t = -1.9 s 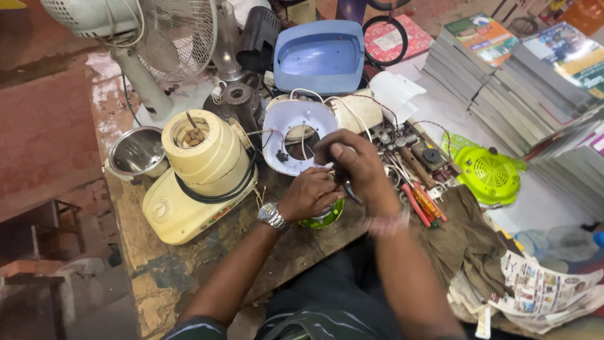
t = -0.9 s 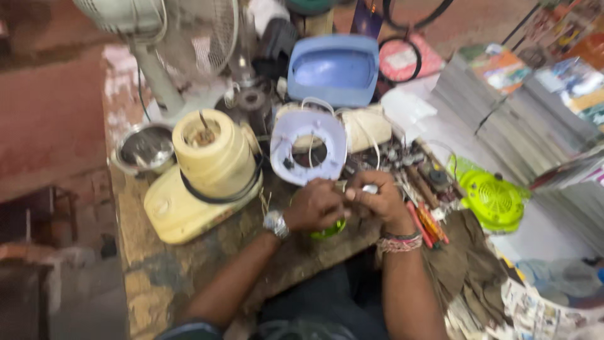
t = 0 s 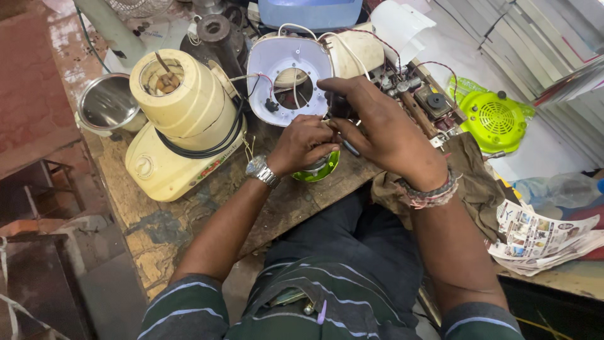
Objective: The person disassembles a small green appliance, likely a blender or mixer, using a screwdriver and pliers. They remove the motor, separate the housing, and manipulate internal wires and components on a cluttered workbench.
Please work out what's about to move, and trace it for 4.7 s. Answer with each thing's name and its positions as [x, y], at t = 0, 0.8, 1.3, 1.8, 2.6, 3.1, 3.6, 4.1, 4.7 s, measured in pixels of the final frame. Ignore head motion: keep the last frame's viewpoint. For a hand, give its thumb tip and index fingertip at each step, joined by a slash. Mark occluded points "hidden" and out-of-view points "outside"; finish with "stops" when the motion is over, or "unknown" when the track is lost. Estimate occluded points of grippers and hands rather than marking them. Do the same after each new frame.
black-handled screwdriver: [338, 108] [333, 109] [332, 103] [331, 97] hidden hidden [333, 101] [319, 93] hidden
motor with green base and wires: [315, 162] [315, 162] [315, 162] [315, 162] [315, 163] [315, 163] [314, 163] [315, 163] [307, 174]
left hand: [336, 150]/[331, 142] [334, 150]/[329, 144] [336, 150]/[333, 141] [337, 151]/[327, 144] [336, 149]/[327, 144] [334, 151]/[328, 143] [335, 146]/[328, 143] [332, 150]/[325, 146] [312, 162]/[318, 151]
right hand: [337, 127]/[324, 82] [330, 127]/[331, 91] [326, 128]/[337, 101] [343, 127]/[325, 119] [323, 113]/[331, 92] [332, 130]/[321, 113] [328, 115]/[345, 87] [313, 101]/[327, 92] [317, 115]/[314, 101]

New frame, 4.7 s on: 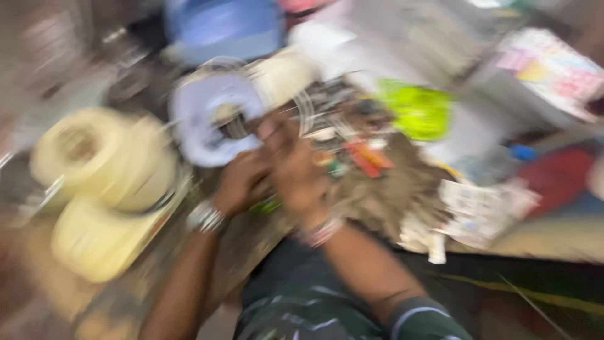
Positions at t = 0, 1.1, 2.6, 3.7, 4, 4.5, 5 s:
black-handled screwdriver: hidden hidden [288, 143] [276, 147] [280, 147] [273, 152] [275, 150]
motor with green base and wires: [267, 200] [270, 199] [274, 191] [271, 188] [268, 196] stops
left hand: [269, 186]/[272, 174] [283, 180]/[282, 169] stops
right hand: [258, 145]/[253, 131] [269, 152]/[264, 148] [268, 140]/[267, 142] [267, 161]/[262, 163] [256, 144]/[255, 144] [250, 150]/[249, 147] [254, 155]/[253, 153]

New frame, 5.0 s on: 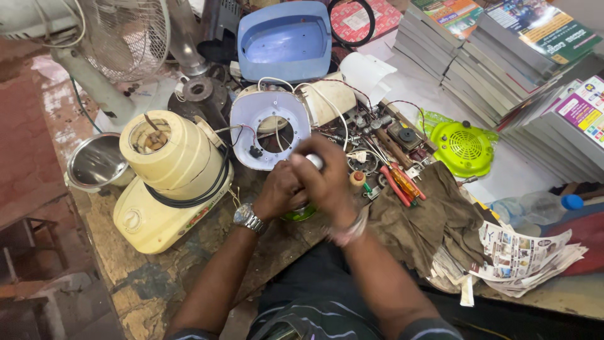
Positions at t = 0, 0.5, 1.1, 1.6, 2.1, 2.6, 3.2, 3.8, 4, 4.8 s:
black-handled screwdriver: [312, 164] [306, 162] [307, 159] hidden hidden hidden [305, 138] [302, 123] [272, 126] [262, 125]
left hand: [315, 192]/[312, 182] [313, 191]/[312, 180] [313, 190]/[310, 175] [313, 189]/[311, 181] [317, 184]/[313, 174] [321, 182]/[316, 177] [321, 181]/[313, 179] [320, 176]/[322, 175] [307, 158]/[313, 161] [299, 157]/[304, 160]
right hand: [293, 166]/[292, 164] [285, 158]/[286, 158] [284, 166]/[289, 168] [297, 176]/[295, 164] [296, 168]/[300, 142] [299, 166]/[299, 151] [282, 152]/[323, 135] [274, 126]/[314, 113] [346, 130]/[346, 129] [315, 195]/[316, 185]

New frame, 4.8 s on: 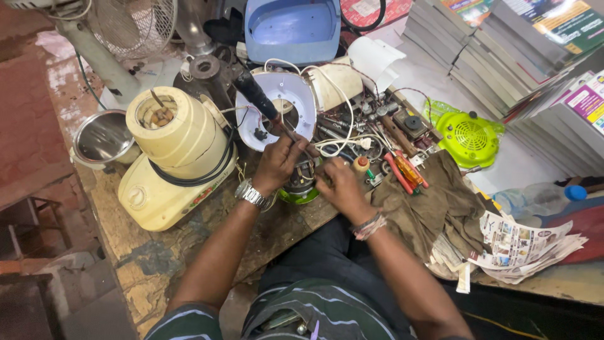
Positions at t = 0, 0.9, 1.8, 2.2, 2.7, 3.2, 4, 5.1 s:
black-handled screwdriver: [267, 109] [247, 118] [402, 130] [390, 133] [373, 137] [349, 142] [314, 138] [319, 154]
motor with green base and wires: [300, 181] [300, 181] [301, 176] [300, 174] [309, 168] [309, 178] [302, 185] [310, 191]
left hand: [304, 142]/[308, 146] [289, 150]/[292, 152] [293, 176]/[315, 151] [291, 172]/[305, 148] [321, 218]/[320, 191] [309, 194]/[316, 173] [314, 179]/[311, 173] [321, 185]/[323, 176]
right hand: [317, 181]/[319, 172] [332, 188]/[333, 185] [383, 143]/[469, 96] [372, 139]/[423, 96] [357, 146]/[391, 101] [333, 156]/[355, 113] [313, 157]/[309, 109] [302, 164]/[310, 169]

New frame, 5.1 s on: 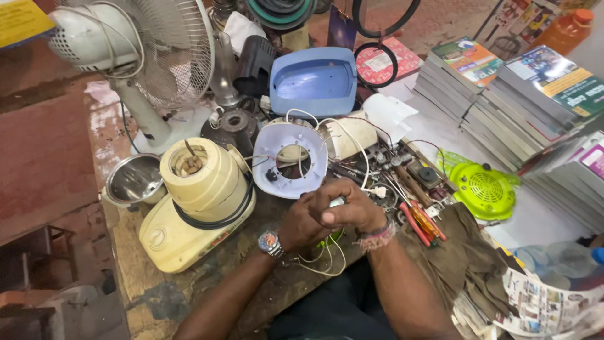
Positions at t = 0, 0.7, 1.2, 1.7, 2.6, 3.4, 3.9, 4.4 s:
black-handled screwdriver: [336, 203] [340, 185] [336, 190] [344, 188] [325, 193] [334, 190] [332, 195] [328, 191]
left hand: [335, 230]/[338, 221] [333, 225]/[331, 215] [335, 226]/[329, 218] [329, 226]/[331, 216] [330, 227]/[326, 216] [333, 228]/[327, 219] [331, 227]/[331, 212] [330, 224]/[327, 214]
right hand: [320, 212]/[326, 217] [333, 188]/[330, 181] [334, 194]/[328, 186] [331, 186]/[325, 182] [310, 193]/[308, 194] [319, 190]/[317, 199] [314, 198]/[321, 207] [309, 197]/[315, 203]

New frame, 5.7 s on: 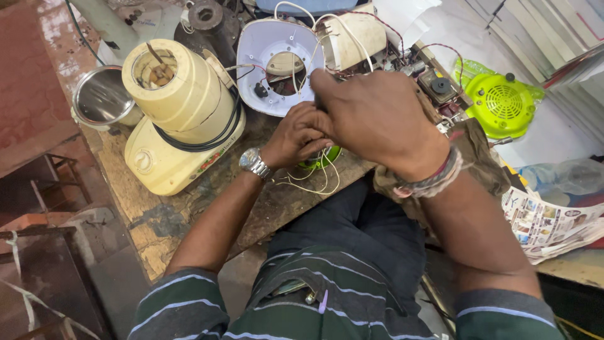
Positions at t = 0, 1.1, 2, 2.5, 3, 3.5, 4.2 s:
black-handled screwdriver: hidden [299, 98] [314, 87] hidden hidden hidden hidden
right hand: [317, 121]/[333, 99] [307, 118]/[305, 82] [316, 102]/[335, 73] [314, 106]/[314, 82] [312, 126]/[294, 106] [287, 106]/[330, 89] [302, 111]/[299, 89]

